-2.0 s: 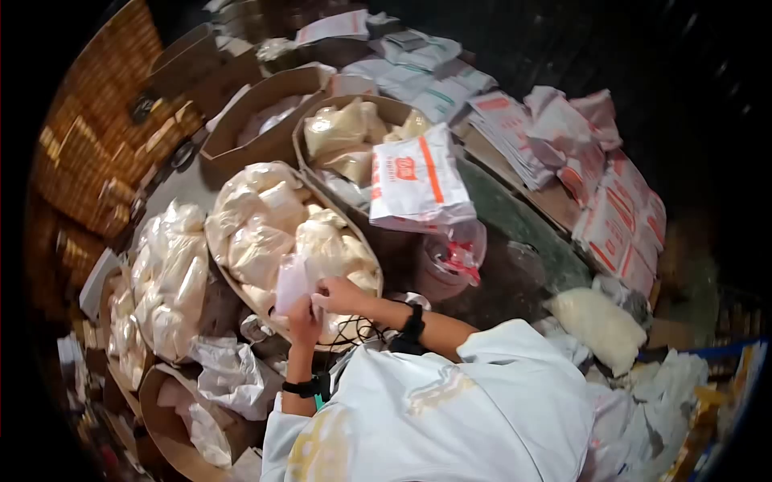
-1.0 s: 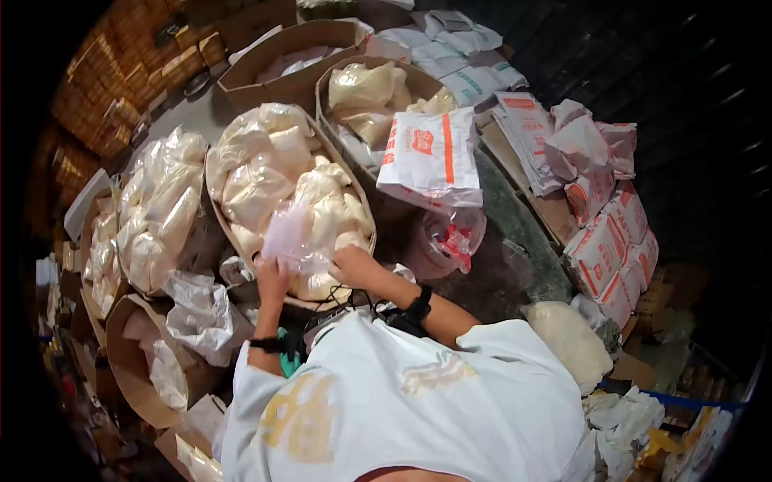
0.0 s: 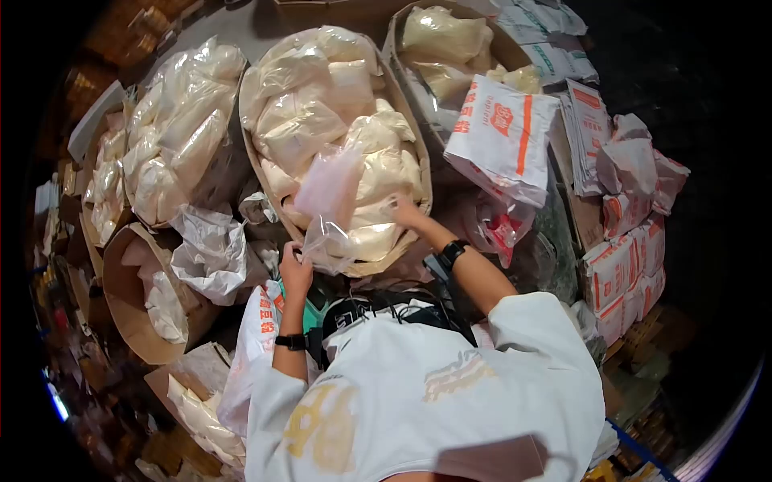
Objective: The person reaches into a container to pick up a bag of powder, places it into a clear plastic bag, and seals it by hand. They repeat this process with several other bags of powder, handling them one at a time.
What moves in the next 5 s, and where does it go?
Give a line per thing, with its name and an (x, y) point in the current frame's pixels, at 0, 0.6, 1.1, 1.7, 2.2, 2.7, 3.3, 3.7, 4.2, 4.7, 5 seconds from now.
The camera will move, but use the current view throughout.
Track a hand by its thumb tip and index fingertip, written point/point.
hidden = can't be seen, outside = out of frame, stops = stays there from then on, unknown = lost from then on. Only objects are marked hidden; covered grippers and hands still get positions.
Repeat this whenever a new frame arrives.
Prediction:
sealed bag of cream powder: (374, 239) (374, 239) (363, 234) (387, 223) (383, 227) (369, 245) (369, 256) (372, 260) (368, 264) (365, 259) (360, 264)
clear zip bag with red seal line: (326, 243) (311, 247) (306, 251) (316, 239) (337, 223) (345, 206) (352, 212) (357, 213) (362, 213) (360, 221) (361, 227)
left hand: (307, 253)/(300, 246) (293, 261)/(288, 254) (293, 266)/(287, 259) (301, 248)/(292, 239) (318, 220)/(314, 221) (335, 224)/(335, 226) (336, 212)/(337, 216) (342, 223)/(348, 225) (345, 230)/(351, 232) (338, 225)/(348, 231) (345, 233)/(358, 231)
right hand: (383, 209)/(389, 201) (371, 197)/(376, 168) (360, 215)/(367, 188) (405, 194)/(382, 193) (407, 192)/(379, 194) (391, 208)/(363, 215) (377, 222)/(360, 226) (361, 231)/(356, 223) (362, 229)/(353, 236) (374, 233)/(358, 237) (363, 239)/(351, 242)

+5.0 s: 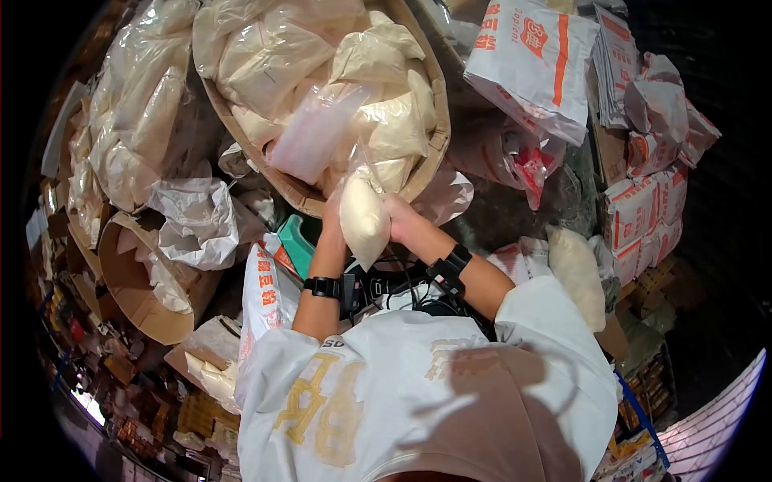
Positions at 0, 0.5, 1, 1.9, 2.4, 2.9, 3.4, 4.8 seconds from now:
sealed bag of cream powder: (364, 217) (366, 218) (369, 221) (370, 208) (357, 175) (349, 175) (360, 181) (365, 193)
clear zip bag with red seal line: (362, 172) (364, 178) (367, 176) (371, 186) (360, 192) (355, 193) (360, 187) (366, 199)
left hand: (342, 182)/(359, 176) (337, 185)/(346, 187) (351, 187)/(344, 199) (350, 207)/(350, 209) (338, 194)/(337, 203) (328, 176)/(341, 187) (343, 173)/(336, 180) (357, 190)/(358, 195)
right hand: (365, 190)/(351, 193) (370, 179)/(368, 178) (370, 187)/(371, 188) (386, 189)/(386, 190) (387, 189)/(384, 185) (376, 182)/(375, 180) (380, 189)/(383, 188) (372, 173)/(365, 166)

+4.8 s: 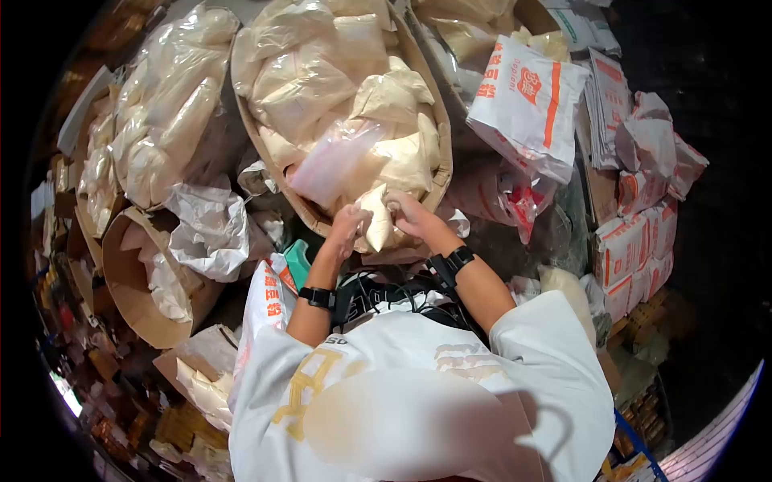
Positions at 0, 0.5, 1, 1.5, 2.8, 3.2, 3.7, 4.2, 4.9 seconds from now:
sealed bag of cream powder: (378, 217) (379, 211) (383, 212) (375, 210) (376, 204) (385, 197) (390, 192) (381, 185) (379, 172)
clear zip bag with red seal line: (378, 222) (379, 213) (383, 215) (375, 210) (375, 201) (387, 185) (390, 181) (383, 173) (378, 157)
left hand: (372, 212)/(372, 217) (367, 204)/(368, 206) (369, 210)/(365, 212) (371, 226)/(361, 215) (359, 216)/(358, 218) (356, 180)/(356, 183) (369, 168)/(364, 177) (358, 159)/(359, 153) (350, 134)/(344, 126)
right hand: (384, 200)/(378, 194) (394, 203)/(396, 200) (389, 209)/(388, 209) (393, 197)/(393, 188) (385, 182)/(386, 180) (412, 158)/(413, 159) (405, 149)/(412, 147) (410, 135)/(403, 131) (390, 110)/(392, 104)

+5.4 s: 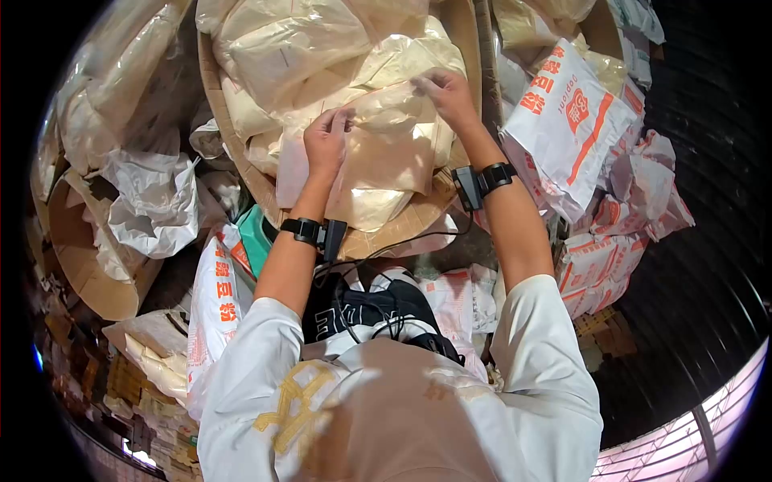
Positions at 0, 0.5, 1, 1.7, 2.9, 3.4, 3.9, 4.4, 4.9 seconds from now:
sealed bag of cream powder: (384, 176) (383, 173) (395, 169) (394, 171) (371, 176) (365, 177) (370, 169) (383, 167) (393, 166)
clear zip bag with red seal line: (385, 154) (384, 151) (398, 146) (396, 149) (370, 157) (361, 161) (372, 148) (386, 143) (397, 145)
left hand: (344, 112)/(350, 110) (346, 107)/(346, 106) (408, 83)/(401, 82) (382, 93)/(378, 99) (339, 115)/(337, 114) (339, 117)/(342, 112) (335, 113)/(337, 114) (393, 89)/(387, 86) (402, 90)/(396, 91)
right hand: (417, 80)/(413, 81) (413, 82)/(408, 86) (412, 78)/(408, 83) (404, 84)/(398, 85) (372, 103)/(373, 97) (358, 111)/(355, 107) (412, 82)/(413, 85) (410, 80)/(410, 81) (418, 86)/(417, 84)

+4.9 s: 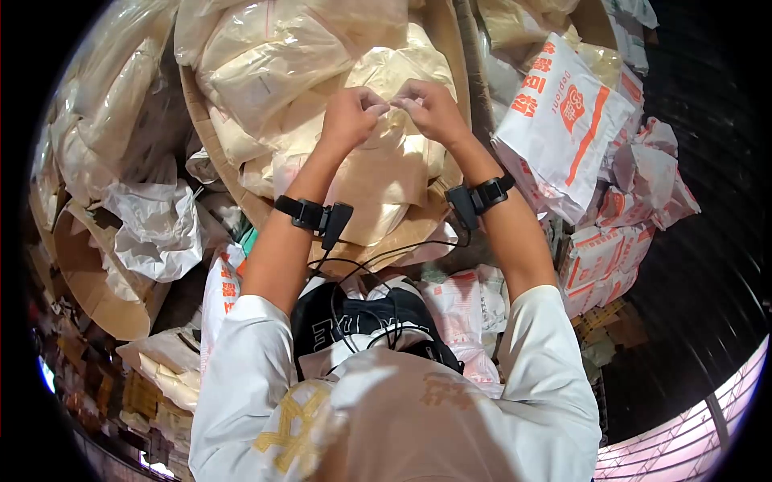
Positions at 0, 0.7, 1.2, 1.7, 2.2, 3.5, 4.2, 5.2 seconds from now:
sealed bag of cream powder: (381, 187) (378, 190) (370, 184) (368, 219) (347, 280) (75, 176) (82, 168) (82, 168)
clear zip bag with red seal line: (384, 165) (376, 168) (367, 161) (362, 207) (326, 265) (75, 176) (82, 168) (82, 168)
left hand: (384, 108)/(378, 108) (325, 135)/(320, 135) (317, 127)/(316, 132) (324, 277)/(302, 234) (370, 455)/(351, 402) (49, 257)/(50, 250) (282, 245)/(276, 227) (283, 253)/(282, 242)
right hand: (400, 103)/(399, 100) (394, 97)/(396, 98) (382, 98)/(375, 101) (382, 361)/(352, 342) outside (311, 318)/(305, 304) (409, 279)/(401, 269) (399, 156)/(426, 140)

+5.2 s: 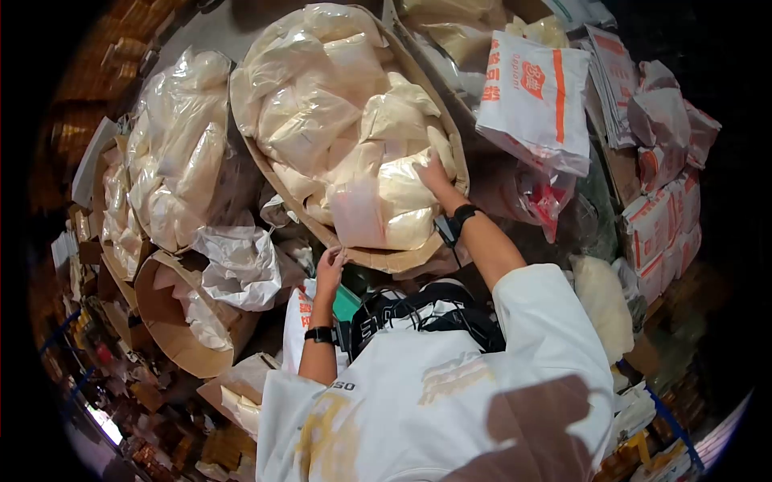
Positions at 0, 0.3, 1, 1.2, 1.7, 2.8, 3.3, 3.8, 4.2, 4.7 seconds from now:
sealed bag of cream powder: (397, 118) (397, 118) (385, 139) (389, 143) (386, 137) stops
clear zip bag with red seal line: (357, 212) (357, 212) (357, 211) (370, 207) (352, 187) (381, 216) (378, 211) (382, 231) (375, 222) (377, 217)
left hand: (343, 252)/(342, 248) (330, 264)/(329, 259) (354, 207)/(340, 192) (359, 183)/(352, 178) (359, 205)/(361, 196) (396, 273)/(395, 254) (386, 253)/(386, 235) (388, 261)/(384, 239) (384, 257)/(382, 240) (389, 253)/(388, 241)
right hand: (412, 165)/(431, 149) (402, 114)/(424, 117) (391, 170)/(391, 175) (404, 180)/(411, 181) (358, 172)/(364, 180) (411, 227)/(408, 230) (390, 250)/(386, 244) (391, 252)/(390, 255) (384, 243)/(385, 246) (387, 234)/(389, 237)

